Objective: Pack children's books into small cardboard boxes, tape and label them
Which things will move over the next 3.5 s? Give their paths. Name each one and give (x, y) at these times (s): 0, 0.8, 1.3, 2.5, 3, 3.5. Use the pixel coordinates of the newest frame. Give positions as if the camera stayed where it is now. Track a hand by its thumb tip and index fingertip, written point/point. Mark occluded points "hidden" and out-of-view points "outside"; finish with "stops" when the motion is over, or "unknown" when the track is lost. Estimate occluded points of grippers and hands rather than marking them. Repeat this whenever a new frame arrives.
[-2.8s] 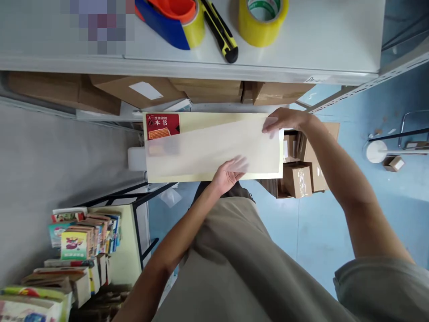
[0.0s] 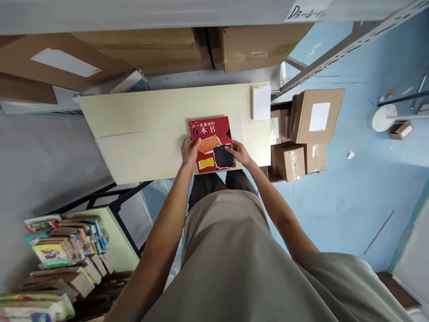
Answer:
white translucent foam wrapping sheet: (168, 154) (164, 153) (158, 153) (159, 155) (165, 152) (161, 151)
red book: (212, 144) (201, 144) (194, 147) (202, 145) stops
left hand: (202, 133)/(196, 138) (193, 139)/(189, 140) (185, 143)/(181, 141) (195, 139)/(189, 140) (202, 143)/(188, 139) (200, 144)/(186, 139)
right hand: (223, 145)/(223, 144) (237, 139)/(241, 139) (241, 135)/(245, 141) (227, 142)/(235, 149) unknown

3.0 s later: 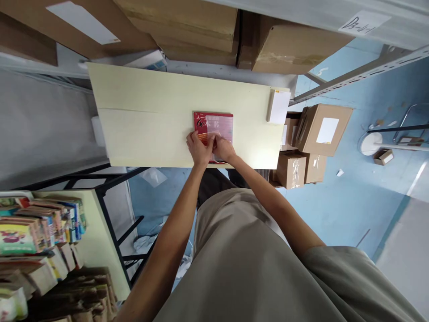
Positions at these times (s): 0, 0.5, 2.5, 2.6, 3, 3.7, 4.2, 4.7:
white translucent foam wrapping sheet: (176, 139) (173, 137) (159, 136) (158, 135) (170, 136) (165, 129) (160, 133) (160, 133)
red book: (214, 136) (215, 137) (186, 136) (184, 137) (185, 139) (178, 132) (182, 130) (182, 130)
yellow and black utility knife: hidden hidden hidden hidden outside outside outside (216, 62)
left hand: (213, 136)/(200, 131) (210, 137)/(197, 130) (173, 155)/(179, 162) (175, 158)/(179, 168) (159, 140)/(160, 135) (154, 124)/(154, 117) outside (156, 119)/(159, 114)

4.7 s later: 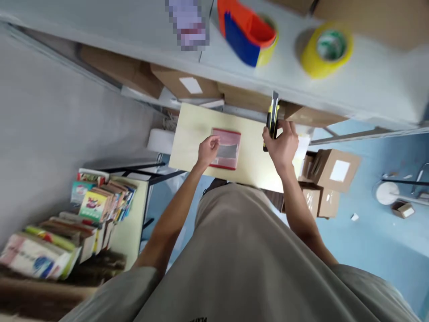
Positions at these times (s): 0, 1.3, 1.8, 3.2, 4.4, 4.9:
yellow and black utility knife: (272, 121) (210, 140) (208, 141) (211, 174) (281, 45) (283, 60)
left hand: (218, 142)/(220, 139) (203, 149)/(209, 140) (200, 145)/(209, 138) (204, 145)/(208, 137) (236, 141)/(239, 129) (212, 156)/(211, 149)
right hand: (265, 130)/(269, 124) (209, 146)/(214, 138) (209, 147)/(213, 138) (211, 180)/(213, 170) (285, 53)/(283, 54) (236, 155)/(237, 153)

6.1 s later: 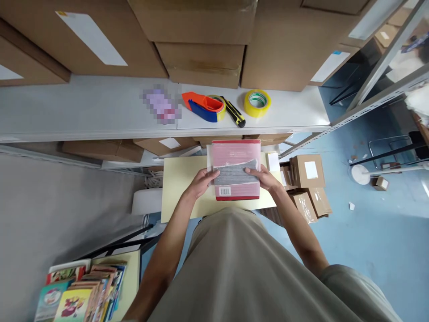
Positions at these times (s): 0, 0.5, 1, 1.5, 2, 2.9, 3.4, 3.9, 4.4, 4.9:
white translucent foam wrapping sheet: (235, 170) (241, 166) (246, 172) (224, 184) (183, 183) (178, 177) stops
red book: (236, 170) (239, 165) (241, 172) (220, 185) (183, 184) (179, 177) stops
left hand: (220, 172)/(223, 172) (241, 170)/(236, 171) (230, 177)/(217, 168) (216, 193)/(210, 189) (179, 188)/(176, 187) (173, 194)/(165, 185) outside/(94, 321) outside outside unknown
right hand: (245, 170)/(241, 167) (242, 175)/(241, 159) (256, 168)/(248, 171) (236, 178)/(229, 182) (191, 179)/(195, 183) (193, 175)/(195, 172) (125, 264)/(129, 253) outside outside outside

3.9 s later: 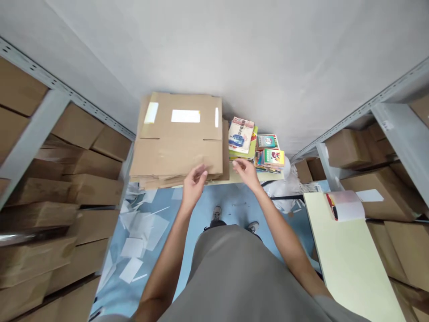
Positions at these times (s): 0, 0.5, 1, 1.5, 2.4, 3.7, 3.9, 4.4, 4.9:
small cardboard box with white labels: (180, 136) (177, 135) (225, 95) (342, 222) (408, 291) (408, 286) (418, 289) (420, 290) outside
left hand: (209, 171)/(206, 166) (181, 173)/(192, 176) (197, 158)/(204, 163) (296, 195)/(295, 186) (376, 233)/(372, 229) (424, 261)/(393, 246) (424, 266)/(393, 248) (415, 262)/(386, 244) (423, 258)/(397, 240)
right hand: (233, 161)/(233, 161) (212, 138)/(220, 144) (277, 156)/(281, 156) (398, 273)/(402, 273) outside unknown

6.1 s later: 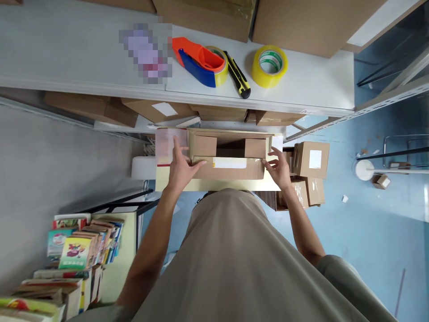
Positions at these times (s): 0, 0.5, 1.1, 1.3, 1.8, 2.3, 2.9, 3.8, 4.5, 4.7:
orange and blue tape dispenser: (200, 62) (200, 62) (200, 62) (200, 62) (200, 62) (193, 60) (186, 106) (167, 152) (183, 147) (184, 151)
left hand: (206, 162)/(180, 136) (208, 159)/(204, 143) (202, 148)/(200, 144) (201, 149)/(197, 141) (200, 144)/(199, 139) (185, 86)/(188, 66) (178, 142)/(180, 136) (140, 134)/(157, 141) (177, 148)/(184, 154) (183, 148)/(190, 155)
right hand: (264, 160)/(269, 146) (260, 160)/(265, 141) (259, 150)/(258, 148) (259, 150)/(257, 147) (258, 148)/(257, 141) (199, 78)/(204, 64) (180, 127)/(195, 120) (170, 170)/(191, 159) (174, 153)/(203, 150) (175, 153)/(203, 151)

